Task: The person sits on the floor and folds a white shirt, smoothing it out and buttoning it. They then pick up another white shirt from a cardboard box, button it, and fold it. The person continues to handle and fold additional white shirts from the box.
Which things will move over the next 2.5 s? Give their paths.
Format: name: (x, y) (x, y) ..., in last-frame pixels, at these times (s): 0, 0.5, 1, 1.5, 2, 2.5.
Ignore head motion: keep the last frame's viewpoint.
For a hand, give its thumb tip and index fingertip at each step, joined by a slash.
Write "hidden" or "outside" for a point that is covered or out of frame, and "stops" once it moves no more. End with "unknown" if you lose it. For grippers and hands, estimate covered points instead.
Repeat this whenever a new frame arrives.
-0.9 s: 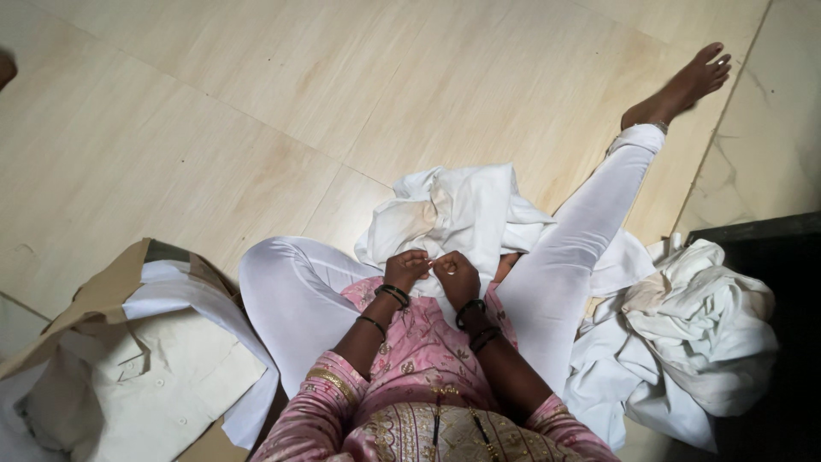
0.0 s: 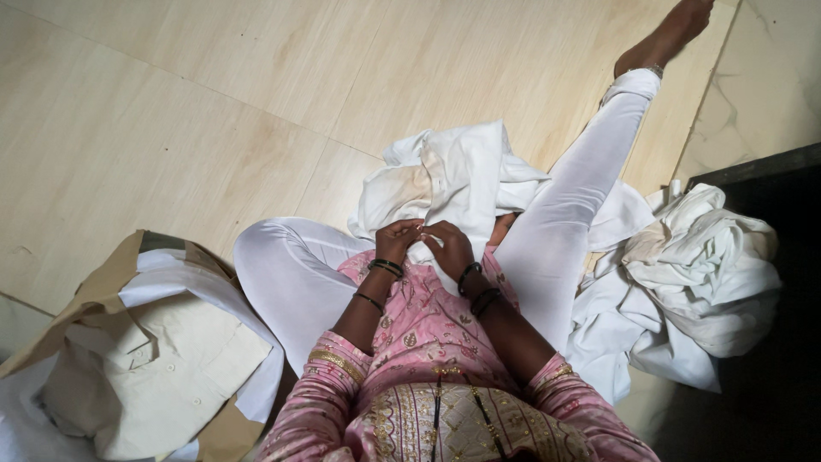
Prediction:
left hand: (419, 227)/(420, 220) (426, 230)/(422, 225) (427, 234)/(425, 234) (425, 234)/(419, 240) (426, 232)/(424, 226) (425, 234)/(423, 224)
right hand: (424, 237)/(422, 229) (454, 218)/(449, 215) (434, 231)/(433, 226) stops

